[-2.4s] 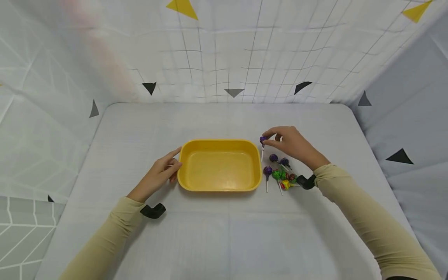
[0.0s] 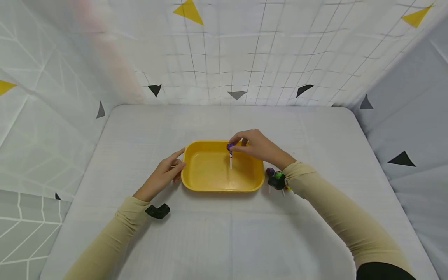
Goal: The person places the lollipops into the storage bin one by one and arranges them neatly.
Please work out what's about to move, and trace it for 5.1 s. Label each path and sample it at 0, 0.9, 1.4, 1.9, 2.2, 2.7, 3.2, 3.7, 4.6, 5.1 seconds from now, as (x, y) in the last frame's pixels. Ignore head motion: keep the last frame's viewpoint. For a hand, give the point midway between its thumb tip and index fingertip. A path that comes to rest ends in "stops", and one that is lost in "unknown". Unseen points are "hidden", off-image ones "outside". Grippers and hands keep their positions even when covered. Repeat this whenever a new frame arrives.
purple lollipop: (230, 149) (221, 149) (214, 151) (207, 153) (204, 155) (199, 158) (195, 160) stops
right hand: (235, 148) (225, 148) (217, 150) (210, 152) (207, 154) (202, 157) (198, 158) stops

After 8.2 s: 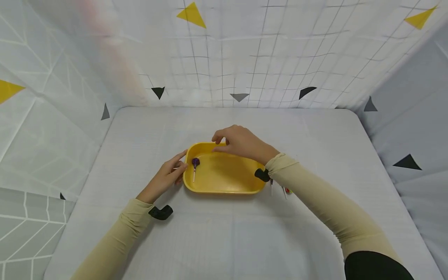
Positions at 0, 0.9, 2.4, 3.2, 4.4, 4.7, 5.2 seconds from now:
right hand: (217, 148) (241, 143) (279, 151) (282, 159) stops

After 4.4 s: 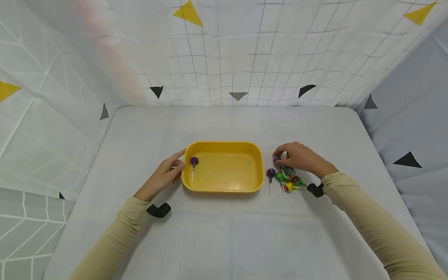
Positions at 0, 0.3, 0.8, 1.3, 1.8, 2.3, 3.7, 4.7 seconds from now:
purple lollipop: (277, 161) (278, 162) (278, 161) (279, 161) (280, 158) (279, 156) (270, 152) (255, 154)
right hand: (279, 161) (280, 161) (279, 160) (281, 161) (282, 158) (282, 154) (273, 151) (259, 153)

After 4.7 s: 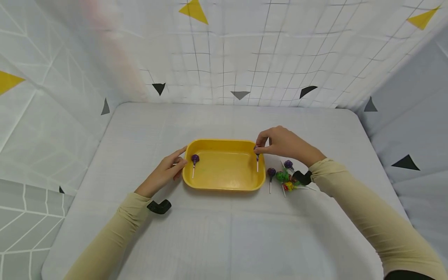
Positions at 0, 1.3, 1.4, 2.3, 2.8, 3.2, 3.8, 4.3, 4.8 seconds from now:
purple lollipop: (257, 152) (241, 156) (239, 156) (228, 157) (221, 158) (216, 158) (208, 160) (204, 161) (202, 161)
right hand: (260, 152) (244, 154) (243, 154) (232, 155) (225, 156) (219, 156) (211, 159) (206, 159) (205, 159)

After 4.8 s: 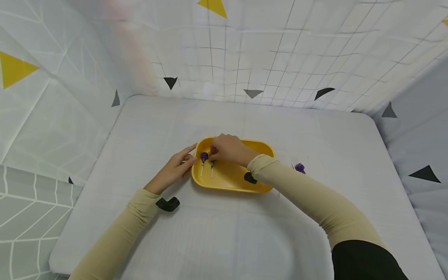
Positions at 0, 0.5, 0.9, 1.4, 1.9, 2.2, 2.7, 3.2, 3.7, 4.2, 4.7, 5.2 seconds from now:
right hand: (215, 158) (214, 158) (215, 159) (215, 159) (215, 157) (215, 157) (216, 158) (217, 157) (217, 157) (217, 158) (219, 156) (223, 153)

